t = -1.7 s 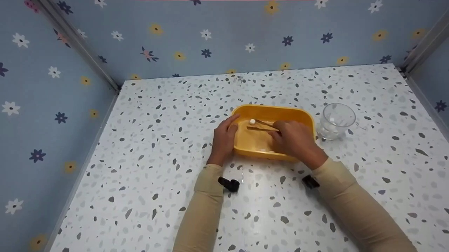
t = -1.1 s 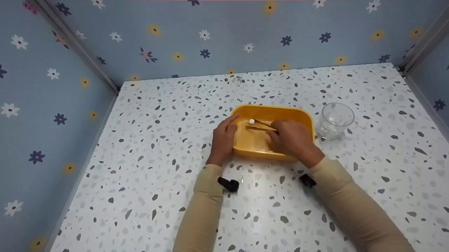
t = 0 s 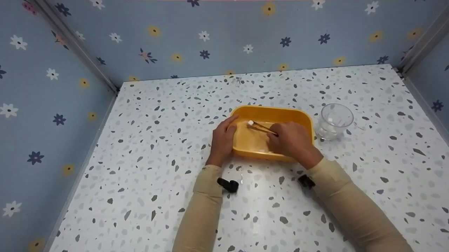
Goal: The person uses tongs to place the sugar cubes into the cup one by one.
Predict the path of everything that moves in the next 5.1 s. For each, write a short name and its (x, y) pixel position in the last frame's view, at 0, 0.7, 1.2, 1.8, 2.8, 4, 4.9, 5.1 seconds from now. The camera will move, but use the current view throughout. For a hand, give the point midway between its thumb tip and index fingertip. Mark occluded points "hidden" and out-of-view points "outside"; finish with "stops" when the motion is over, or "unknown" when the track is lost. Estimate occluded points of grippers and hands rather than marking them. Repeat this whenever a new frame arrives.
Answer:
metal tongs: (269, 130) (268, 130) (269, 130) (270, 130) (271, 131) (277, 132) (283, 132) (285, 133)
white sugar cube: (250, 122) (250, 123) (251, 123) (253, 124) (254, 123) (259, 124) (265, 123) (266, 124)
right hand: (266, 133) (266, 133) (265, 131) (269, 131) (268, 131) (274, 132) (280, 132) (282, 133)

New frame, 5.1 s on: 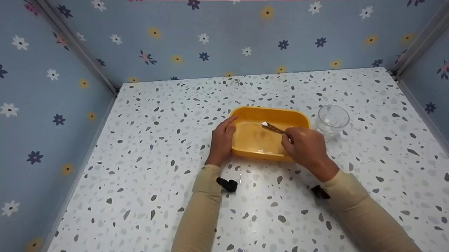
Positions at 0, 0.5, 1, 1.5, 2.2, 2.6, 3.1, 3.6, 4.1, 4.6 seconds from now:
metal tongs: (283, 133) (287, 133) (290, 133) (294, 132) (302, 132) (308, 132) (317, 126) (329, 122) (342, 118) (348, 119)
white sugar cube: (265, 124) (268, 123) (271, 123) (274, 121) (281, 120) (288, 120) (297, 113) (307, 108) (320, 104) (327, 106)
right hand: (280, 133) (284, 134) (287, 133) (290, 131) (298, 130) (304, 130) (313, 126) (326, 121) (341, 118) (348, 118)

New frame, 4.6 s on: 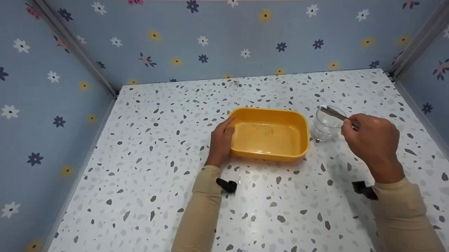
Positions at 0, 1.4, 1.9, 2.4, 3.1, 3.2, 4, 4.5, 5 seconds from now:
metal tongs: (345, 119) (344, 122) (338, 121) (330, 125) (321, 132) (321, 133) (320, 137) (318, 140) (320, 145)
right hand: (345, 118) (345, 121) (339, 120) (331, 124) (322, 132) (322, 132) (320, 139) (318, 144) (318, 150)

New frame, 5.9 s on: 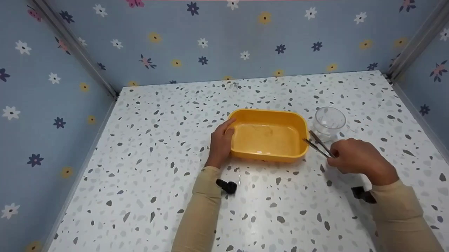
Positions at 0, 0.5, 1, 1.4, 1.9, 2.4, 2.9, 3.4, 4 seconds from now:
metal tongs: (327, 152) (332, 153) (334, 153) (332, 156) (332, 158) stops
right hand: (327, 159) (333, 160) (335, 161) (334, 162) (337, 162) (338, 164) (335, 165) (324, 150) (321, 134)

